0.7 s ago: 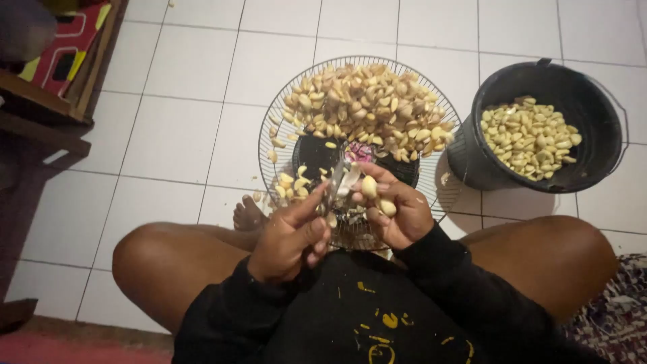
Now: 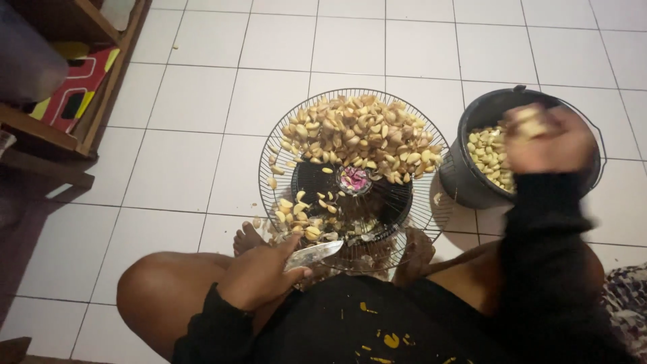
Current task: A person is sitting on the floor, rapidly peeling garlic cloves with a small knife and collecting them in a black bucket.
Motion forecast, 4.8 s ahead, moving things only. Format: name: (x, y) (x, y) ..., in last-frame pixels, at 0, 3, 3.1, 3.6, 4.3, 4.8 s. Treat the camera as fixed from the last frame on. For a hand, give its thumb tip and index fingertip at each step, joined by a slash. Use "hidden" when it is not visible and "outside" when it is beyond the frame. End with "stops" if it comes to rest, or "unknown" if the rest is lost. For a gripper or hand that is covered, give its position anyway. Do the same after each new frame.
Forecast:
small knife: (306, 257) (263, 190) (267, 193) (283, 209) (303, 228) (271, 222)
left hand: (303, 271)/(295, 235) (265, 214)/(247, 167) (268, 213)/(252, 169) (286, 224)/(270, 186) (327, 235)/(312, 221) (272, 246)/(260, 210)
right hand: (556, 120)/(552, 114) (463, 150)/(449, 139) (404, 164)/(397, 155) (320, 233)/(324, 214) (322, 218)/(322, 218) (330, 207)/(328, 200)

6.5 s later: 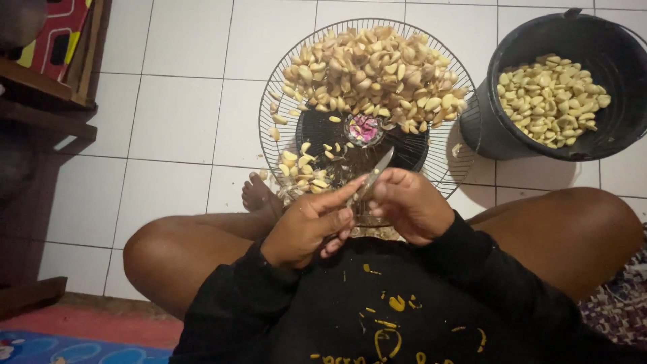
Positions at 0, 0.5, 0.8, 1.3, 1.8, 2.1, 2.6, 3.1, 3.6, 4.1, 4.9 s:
small knife: (362, 189) (372, 203) (367, 192) (363, 198) (364, 187) (343, 179) (312, 221) (355, 197) (330, 186) (317, 191) (298, 183)
garlic clove: (375, 174) (369, 184) (369, 182) (369, 179) (370, 176) (388, 176) hidden hidden hidden hidden hidden
left hand: (349, 214)/(359, 179) (359, 224)/(364, 175) (354, 216)/(360, 183) (353, 223)/(356, 173) (349, 215)/(358, 179) (337, 206)/(343, 169) (295, 237)/(293, 220) (341, 216)/(342, 172) (337, 199)/(337, 161) (333, 210)/(328, 202) (304, 207)/(284, 164)
right hand: (374, 188)/(376, 185) (377, 176)/(362, 177) (376, 188)/(361, 179) (370, 197)/(378, 183) (375, 189)/(377, 176) (387, 178)/(386, 160) (376, 199)/(385, 192) (370, 193)/(368, 185) (367, 189)/(366, 184) (371, 178)/(368, 176) (332, 159)/(330, 152)

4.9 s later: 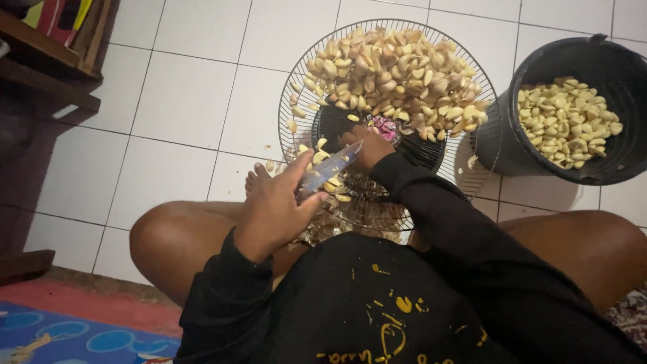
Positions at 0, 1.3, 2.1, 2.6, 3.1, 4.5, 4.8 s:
small knife: (323, 172) (355, 175) (382, 187) (377, 184) (381, 192) (373, 192) (386, 191)
garlic clove: hidden (389, 145) (394, 172) (402, 181) (412, 183) (412, 186) (409, 188)
left hand: (328, 197)/(310, 152) (347, 196)/(340, 148) (370, 210)/(376, 173) (365, 208)/(372, 171) (371, 223)/(375, 174) (361, 220)/(365, 164) (371, 221)/(379, 175)
right hand: (349, 153)/(347, 146) (389, 141)/(389, 131) (390, 177)/(392, 168) (379, 188)/(384, 171) (391, 187)/(403, 181) (394, 196)/(396, 181) (387, 198)/(393, 172)

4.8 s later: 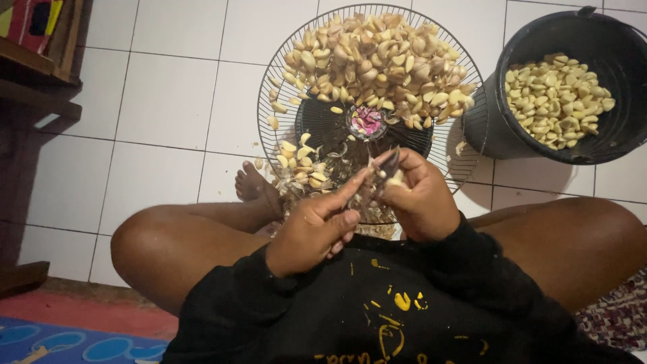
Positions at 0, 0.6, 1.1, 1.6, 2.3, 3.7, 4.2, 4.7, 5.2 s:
small knife: (370, 185) (320, 223) (314, 199) (285, 183) (295, 172) (357, 189) (344, 178) (345, 195) (362, 194)
garlic clove: (337, 110) (337, 110) (337, 110) (317, 118) hidden (351, 168) (354, 194) (379, 178) (369, 179)
left hand: (356, 216)/(363, 170) (306, 235)/(292, 226) (302, 224)/(299, 188) (286, 207)/(281, 176) (298, 197)/(288, 167) (349, 213)/(352, 172) (334, 207)/(338, 165) (338, 224)/(343, 166) (345, 221)/(355, 182)
right hand: (373, 192)/(378, 166) (372, 125)/(372, 120) (349, 136)/(357, 135) (333, 127)/(337, 125) (339, 134)/(338, 132) (363, 177)/(363, 159) (377, 177)/(370, 169) (378, 185)/(372, 178) (377, 177)/(365, 178)

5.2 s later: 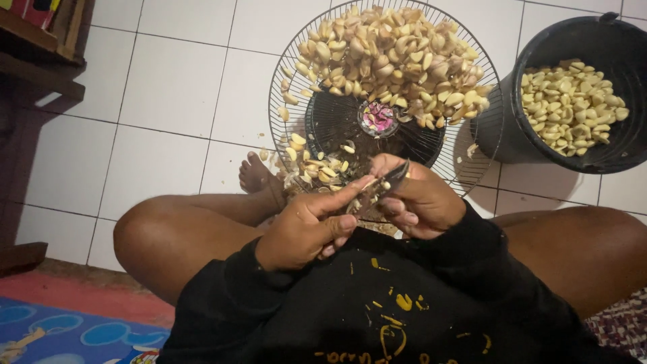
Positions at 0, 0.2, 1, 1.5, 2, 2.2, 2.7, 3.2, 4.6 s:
small knife: (372, 192) (366, 182) (347, 210) (322, 199) (310, 166) (308, 161) (365, 193) (365, 182) (365, 190)
garlic clove: (402, 176) (401, 176) (446, 128) hidden hidden hidden hidden hidden hidden
garlic clove: hidden hidden hidden hidden hidden (347, 155) (363, 166) hidden hidden
left hand: (353, 219)/(364, 179) (353, 210)/(359, 173) (345, 247)/(347, 184) (296, 221)/(292, 215) (307, 193)/(275, 134) (307, 181)/(268, 132) (354, 212)/(341, 149) (351, 208)/(353, 163) (352, 220)/(353, 171)
right hand: (388, 175)/(375, 176) (380, 174)/(380, 172) (465, 96)/(462, 99) (586, 54)/(611, 47) (337, 172)/(337, 167) (348, 156)/(348, 147) (370, 168)/(361, 162) (368, 176)/(366, 165) (375, 195)/(368, 165)

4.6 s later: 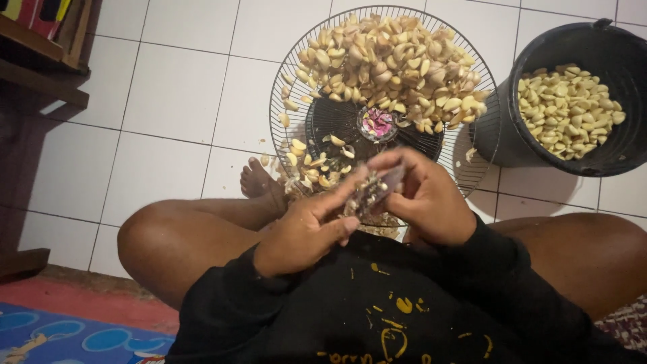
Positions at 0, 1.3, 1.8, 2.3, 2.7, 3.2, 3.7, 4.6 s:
small knife: (369, 193) (323, 217) (337, 215) (358, 193) (367, 180) (356, 185) (381, 198) (362, 185)
garlic clove: (337, 141) (337, 141) (336, 139) (368, 164) (376, 170) (376, 183) (380, 175) (374, 194)
left hand: (356, 223)/(356, 174) (308, 231)/(298, 216) (318, 241)/(328, 212) (343, 215)/(337, 158) (354, 214)/(356, 174) (345, 212)/(355, 168) (364, 228)/(369, 177) (352, 210)/(359, 169)
right hand: (379, 198)/(372, 168) (391, 148)/(381, 126) (340, 149)/(341, 135) (383, 162)/(365, 157) (380, 177)/(372, 171) (386, 180)/(372, 176) (394, 166)/(378, 185) (382, 188)/(374, 185)

